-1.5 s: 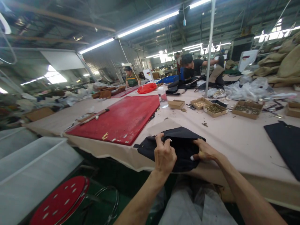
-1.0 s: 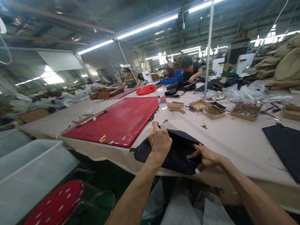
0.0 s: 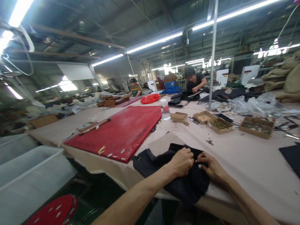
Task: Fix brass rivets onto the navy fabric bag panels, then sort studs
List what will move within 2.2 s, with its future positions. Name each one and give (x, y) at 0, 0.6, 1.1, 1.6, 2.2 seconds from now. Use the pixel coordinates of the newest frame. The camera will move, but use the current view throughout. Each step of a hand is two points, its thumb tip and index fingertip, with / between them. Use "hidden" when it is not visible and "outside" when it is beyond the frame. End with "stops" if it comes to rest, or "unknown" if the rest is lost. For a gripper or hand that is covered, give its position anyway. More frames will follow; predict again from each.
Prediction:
left hand: (188, 166)/(189, 164) (192, 166)/(193, 164) (194, 168)/(195, 165) (195, 159)/(194, 158) (196, 161)/(192, 154)
right hand: (204, 168)/(197, 164) (201, 167)/(200, 166) (204, 168)/(203, 166) (201, 160)/(203, 164) (202, 161)/(200, 157)

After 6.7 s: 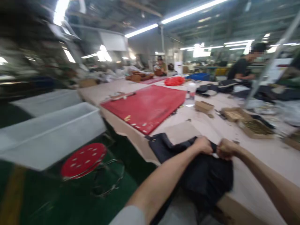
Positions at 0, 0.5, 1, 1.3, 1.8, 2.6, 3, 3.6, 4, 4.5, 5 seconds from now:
navy fabric bag panel: hidden (199, 163) (197, 162) (197, 163) (190, 152) (194, 155) (195, 158) (196, 151) (192, 151) (194, 154) (195, 158)
small brass zipper pull: hidden hidden hidden hidden hidden hidden hidden (192, 117) (191, 118) (201, 110) (222, 148)

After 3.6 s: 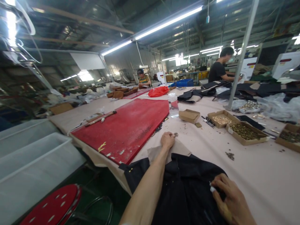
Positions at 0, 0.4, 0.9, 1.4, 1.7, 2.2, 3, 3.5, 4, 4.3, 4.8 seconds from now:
navy fabric bag panel: (180, 189) (177, 190) (180, 195) (180, 203) (179, 210) (178, 211) (180, 208) (178, 207) (177, 213) (178, 211) (178, 214)
small brass zipper pull: (175, 135) (173, 136) (179, 131) (211, 181) (209, 185) (211, 183) (213, 186) (205, 176) (202, 180) (203, 176) (204, 180)
left hand: (174, 135)/(172, 135) (174, 138)/(172, 137) (183, 135)/(180, 135) (211, 186)/(209, 181) (209, 189)/(212, 190) (211, 189)/(212, 188) (213, 185)/(211, 186) (204, 176)/(202, 177) (201, 178)/(199, 179) (202, 175)/(201, 175) (202, 175)/(200, 177)
right hand: (216, 190)/(212, 189) (214, 192)/(211, 189) (216, 192)/(213, 190) (218, 191)/(214, 186) (211, 183)/(212, 188) (211, 185)/(213, 180) (216, 190)/(216, 183) (213, 186)/(209, 182) (207, 191)/(203, 186) (209, 188)/(206, 184) (208, 186)/(207, 180)

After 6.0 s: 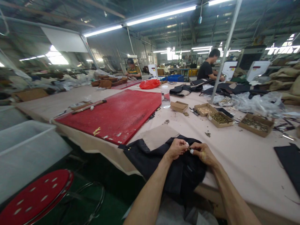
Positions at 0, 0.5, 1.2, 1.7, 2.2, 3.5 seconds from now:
left hand: (190, 146)/(188, 148) (191, 148)/(190, 149) (192, 153)/(193, 152) (191, 151)/(191, 150) stops
right hand: (193, 152)/(191, 152) (195, 148)/(195, 146) (197, 152)/(195, 151) stops

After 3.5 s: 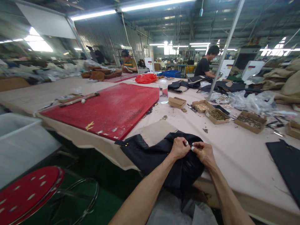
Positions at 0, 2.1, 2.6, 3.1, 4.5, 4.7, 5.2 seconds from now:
navy fabric bag panel: (167, 160) hidden hidden (163, 167) (168, 158) (169, 159) (169, 167)
small brass zipper pull: (190, 146) hidden hidden hidden (184, 144) stops

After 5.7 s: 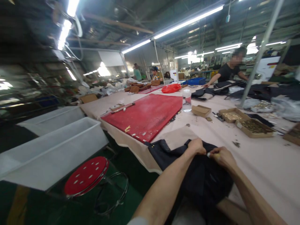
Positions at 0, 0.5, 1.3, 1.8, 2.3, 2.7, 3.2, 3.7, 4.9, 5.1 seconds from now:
navy fabric bag panel: (193, 170) (193, 165) (191, 162) (189, 163) (189, 167) (190, 166) (188, 163) (186, 162) (188, 164) (188, 165)
right hand: (210, 152)/(212, 154) (231, 146)/(230, 144) (241, 145)/(241, 146) (238, 145)/(239, 146) (208, 152)/(207, 151) (208, 152)/(207, 152) (206, 151)/(207, 148) (207, 149)/(207, 145) (213, 151)/(207, 148) (211, 154)/(208, 153)

